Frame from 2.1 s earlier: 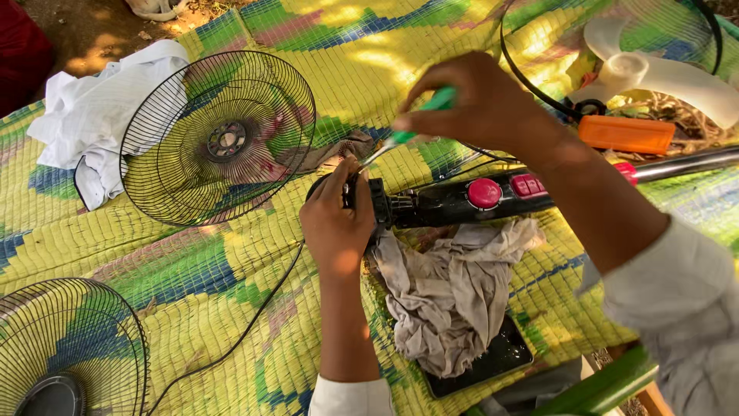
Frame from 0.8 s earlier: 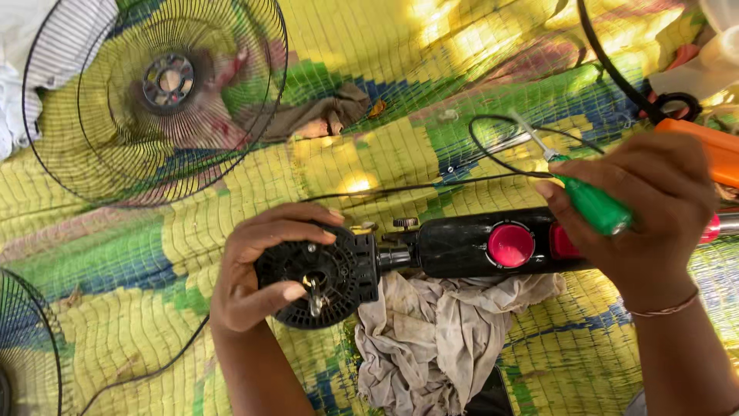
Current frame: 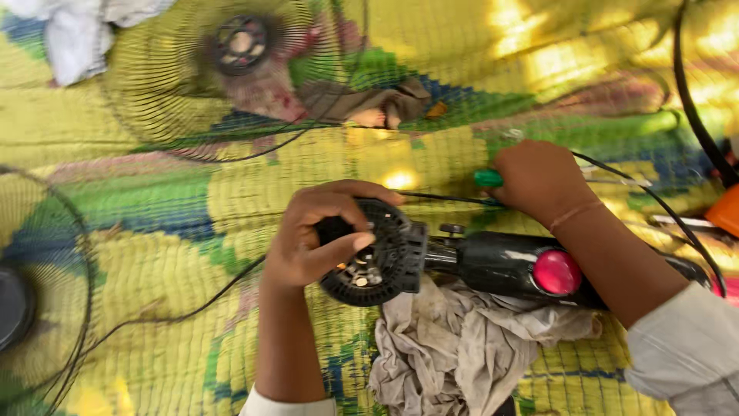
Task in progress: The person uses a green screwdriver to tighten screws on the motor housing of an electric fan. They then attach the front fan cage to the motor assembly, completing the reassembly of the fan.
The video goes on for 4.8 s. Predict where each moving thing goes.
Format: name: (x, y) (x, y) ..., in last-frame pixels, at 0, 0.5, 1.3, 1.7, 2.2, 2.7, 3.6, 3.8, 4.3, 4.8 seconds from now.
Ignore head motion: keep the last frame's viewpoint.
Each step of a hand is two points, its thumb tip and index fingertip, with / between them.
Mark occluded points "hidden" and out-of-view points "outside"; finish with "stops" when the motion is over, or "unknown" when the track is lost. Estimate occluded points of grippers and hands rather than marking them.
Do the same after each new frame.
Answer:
green-handled screwdriver: (490, 178) (494, 183) (537, 164) (483, 185) (482, 194) (502, 173) (446, 198) (447, 195) (456, 192) (430, 246)
black fan motor housing with stand and red controls: (468, 259) (461, 279) (471, 270) (470, 266) (465, 279) (455, 283) (422, 278) (423, 276) (422, 279) (440, 288)
left hand: (369, 241)/(359, 243) (378, 241)/(365, 246) (359, 224)/(364, 226) (361, 229)/(358, 230) (370, 225)/(364, 229) (371, 228)/(363, 233) (384, 208)/(380, 188) (380, 205)/(384, 190) (359, 191)/(360, 178) (300, 181)/(314, 172)
right hand: (489, 194)/(509, 180) (494, 201)/(498, 180) (514, 181)/(518, 168) (492, 198)/(494, 181) (488, 205)/(491, 194) (485, 187)/(491, 168) (406, 194)/(410, 185) (405, 194)/(408, 188) (413, 193)/(413, 173) (397, 258)/(388, 245)

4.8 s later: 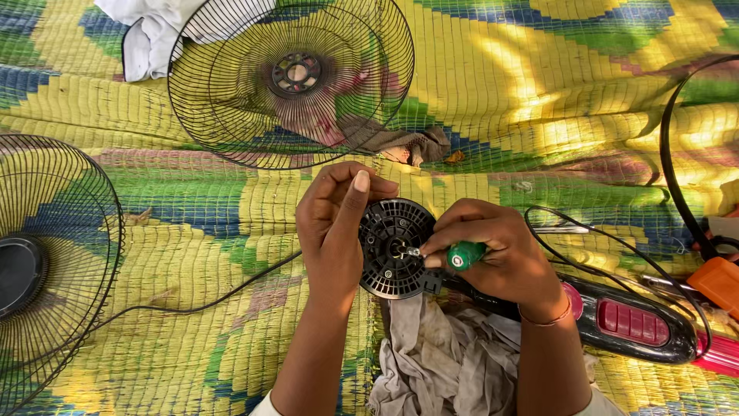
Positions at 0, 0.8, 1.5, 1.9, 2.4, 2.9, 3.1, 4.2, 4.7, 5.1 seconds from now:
green-handled screwdriver: (464, 257) (463, 261) (462, 256) (462, 247) (449, 246) (461, 236) (460, 240) stops
left hand: (360, 178)/(371, 173) (371, 182)/(379, 177) (373, 182)/(381, 180) (370, 187)/(380, 184) (372, 192)/(378, 184) (354, 250)/(360, 234) (360, 252)/(365, 240) (362, 256)/(365, 248) (360, 256)/(363, 249) (366, 248)/(363, 244)

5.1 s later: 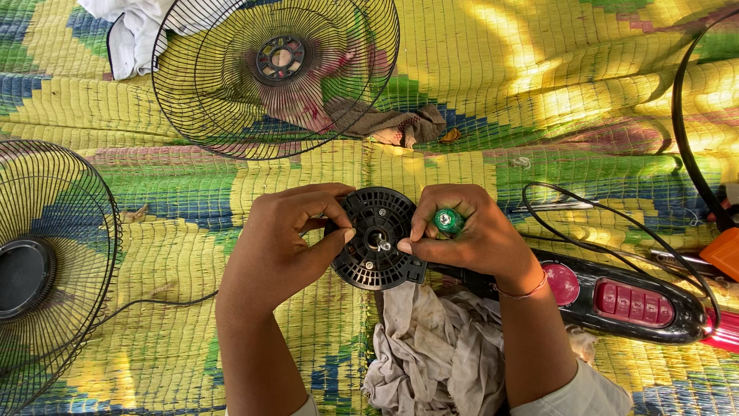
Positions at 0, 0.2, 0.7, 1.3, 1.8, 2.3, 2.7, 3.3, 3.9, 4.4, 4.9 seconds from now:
green-handled screwdriver: (448, 222) (446, 220) (445, 225) (447, 225) (449, 225) (447, 223) (446, 224) (446, 223) (447, 222) (451, 219) (467, 191)
black fan motor housing with stand and red controls: (466, 278) (466, 277) (461, 278) (458, 276) (465, 277) (465, 276) (465, 277) (464, 276) (463, 278) (452, 282) (459, 264)
left hand: (347, 232)/(343, 228) (344, 224)/(338, 221) (349, 244)/(344, 234) (352, 257)/(344, 254) (351, 248)/(345, 244) (352, 244)/(349, 236) (351, 248)/(346, 236) (352, 227)/(340, 196) (355, 229)/(364, 196) (348, 224)/(359, 195) (353, 189)/(369, 184)
right hand: (404, 250)/(419, 236) (403, 249)/(418, 238) (406, 253)/(420, 238) (405, 250)/(420, 241) (406, 251)/(421, 240) (405, 250)/(419, 237) (405, 251)/(418, 240) (405, 250)/(418, 239) (403, 248)/(419, 236) (405, 228)/(418, 229) (428, 189)/(432, 200)

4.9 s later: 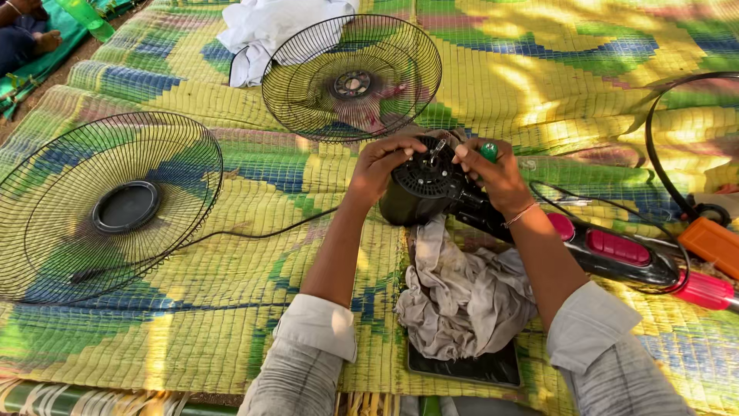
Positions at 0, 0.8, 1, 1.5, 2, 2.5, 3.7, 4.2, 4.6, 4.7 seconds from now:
green-handled screwdriver: (488, 154) (477, 160) (477, 161) (507, 137) (531, 130) (527, 128) (535, 127) (517, 124) (492, 127) (496, 126)
black fan motor housing with stand and red controls: (479, 214) (473, 208) (469, 210) (487, 204) (499, 199) (499, 199) (499, 200) (497, 199) (482, 201) (484, 202)
left hand: (406, 153)/(418, 150) (405, 159)/(433, 142) (405, 159)/(428, 151) (414, 140)/(429, 126) (456, 202)/(455, 138) (452, 198)/(453, 139) (450, 192)/(450, 140) (464, 178)/(457, 147) (465, 170)/(460, 164) (462, 172)/(459, 167)
right hand: (462, 150)/(463, 163) (454, 156)/(452, 167) (464, 158)/(450, 166) (485, 135)/(483, 116) (514, 139)/(525, 126) (511, 135)/(522, 124) (515, 133)/(526, 124) (495, 136)/(503, 122) (481, 142)/(497, 90) (496, 135)/(513, 73)

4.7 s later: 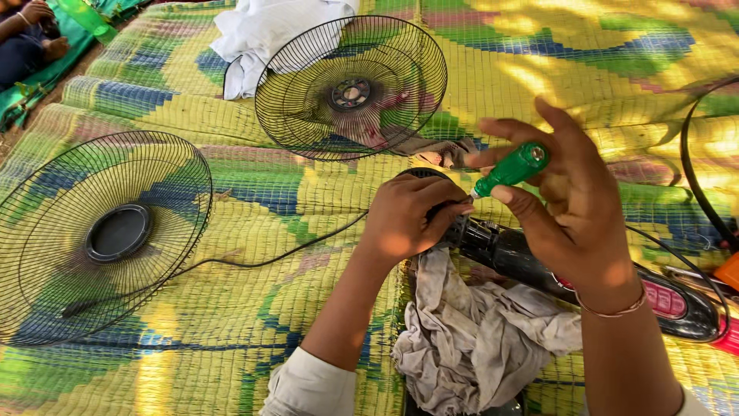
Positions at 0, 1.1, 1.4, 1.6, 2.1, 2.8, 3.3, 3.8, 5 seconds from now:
green-handled screwdriver: (502, 173) (493, 170) (506, 159) (493, 165) (484, 179) (490, 176) (486, 177) (495, 173) (485, 171)
right hand: (502, 185)/(525, 107) (479, 178)/(522, 148) (497, 152)/(544, 120) (494, 175)/(526, 141) (479, 204)/(516, 171) (479, 182)/(521, 162) (488, 182)/(522, 162) (475, 181)/(530, 146) (492, 177)/(518, 147)

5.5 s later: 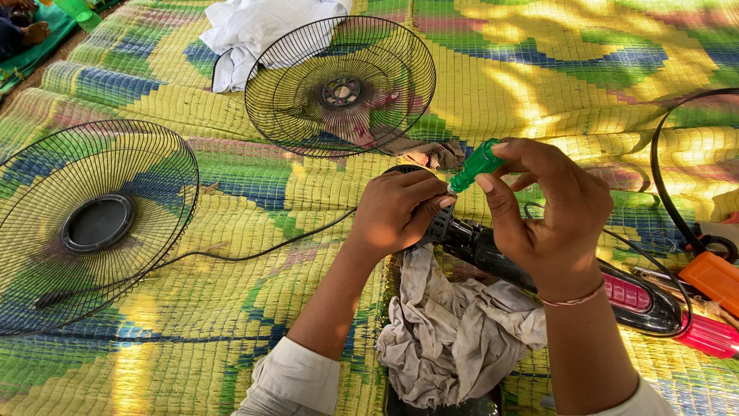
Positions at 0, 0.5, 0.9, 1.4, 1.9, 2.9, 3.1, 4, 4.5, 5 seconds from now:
green-handled screwdriver: (473, 169) (470, 170) (467, 168) (466, 169) (467, 173) (474, 178) (469, 181) (477, 181) (466, 199) (412, 258)
black fan motor housing with stand and red controls: (482, 245) (482, 248) (481, 247) (481, 247) (481, 249) (481, 246) (482, 246) (470, 255) stops
left hand: (453, 202)/(446, 195) (453, 203)/(446, 197) (451, 203)/(443, 200) (451, 203)/(443, 199) (454, 203)/(445, 199) (456, 207)/(445, 199) (455, 206)/(444, 200) (492, 409)/(505, 394) outside unknown
right hand: (480, 169)/(501, 148) (474, 173)/(499, 144) (472, 173)/(492, 144) (472, 176)/(494, 148) (482, 172)/(487, 143) (465, 188)/(505, 164) (475, 193)/(503, 171) (480, 184)/(522, 169) (471, 194)/(515, 178) (413, 262)/(432, 232)

